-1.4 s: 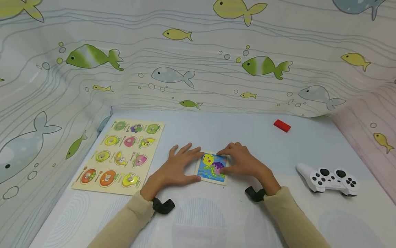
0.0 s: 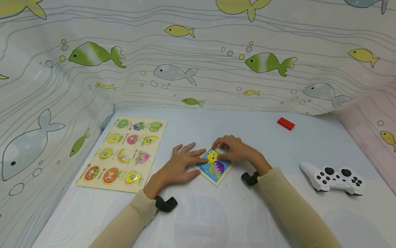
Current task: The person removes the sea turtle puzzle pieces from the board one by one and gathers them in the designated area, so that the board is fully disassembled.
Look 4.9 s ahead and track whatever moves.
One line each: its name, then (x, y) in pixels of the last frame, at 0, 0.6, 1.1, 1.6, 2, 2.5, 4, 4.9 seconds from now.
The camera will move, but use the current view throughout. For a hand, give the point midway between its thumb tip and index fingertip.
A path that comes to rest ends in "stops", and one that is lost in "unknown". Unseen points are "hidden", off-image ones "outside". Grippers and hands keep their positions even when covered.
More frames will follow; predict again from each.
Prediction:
blue and yellow corner puzzle piece: (212, 154) (212, 154) (212, 154) (213, 154) (213, 153) (214, 152) (219, 137) (218, 136)
right hand: (212, 154) (211, 154) (211, 154) (210, 154) (210, 154) (209, 153) (218, 135) (215, 136)

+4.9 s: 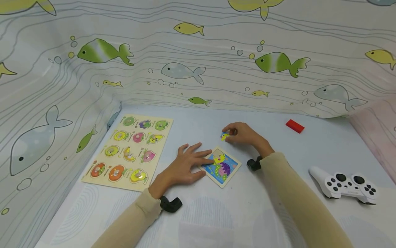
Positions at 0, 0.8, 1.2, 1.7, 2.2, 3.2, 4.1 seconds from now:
blue and yellow corner puzzle piece: (225, 136) (222, 126) stops
right hand: (221, 137) (219, 125) (222, 125) (224, 152) (220, 155) stops

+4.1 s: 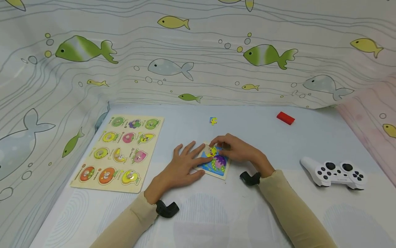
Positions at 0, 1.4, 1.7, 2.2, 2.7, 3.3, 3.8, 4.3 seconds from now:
blue and yellow edge puzzle piece: (215, 151) (226, 125) (227, 122) stops
right hand: (211, 150) (225, 124) (225, 121) (223, 122) (223, 122) (226, 120) (226, 141) (220, 155)

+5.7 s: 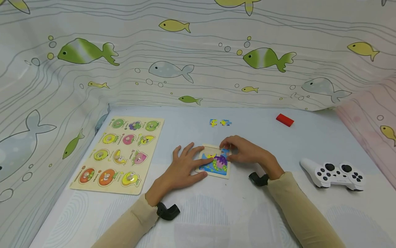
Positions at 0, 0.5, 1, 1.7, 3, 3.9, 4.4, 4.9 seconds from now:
blue corner puzzle piece: (225, 152) (225, 153) (225, 152) (230, 146) (240, 125) (237, 122) stops
right hand: (220, 155) (220, 155) (221, 154) (227, 147) (237, 125) (236, 122) (234, 134) (220, 152)

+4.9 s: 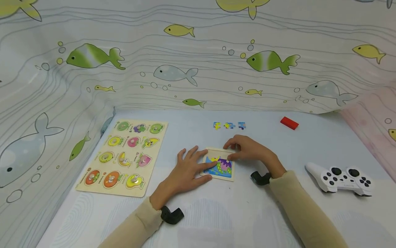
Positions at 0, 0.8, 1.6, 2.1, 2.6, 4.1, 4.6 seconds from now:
blue, yellow and green edge puzzle piece: (210, 161) (210, 161) (213, 162) (215, 162) (215, 161) (215, 161) (220, 144)
right hand: (223, 155) (217, 156) (214, 162) (214, 162) (212, 162) (212, 162) (218, 145)

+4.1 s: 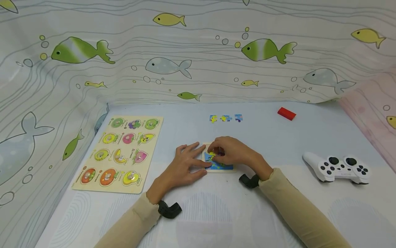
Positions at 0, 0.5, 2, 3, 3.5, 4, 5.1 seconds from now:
blue, yellow and green edge puzzle piece: (211, 156) (216, 138) (213, 129) stops
right hand: (208, 157) (214, 139) (211, 131) (216, 155) (216, 160) stops

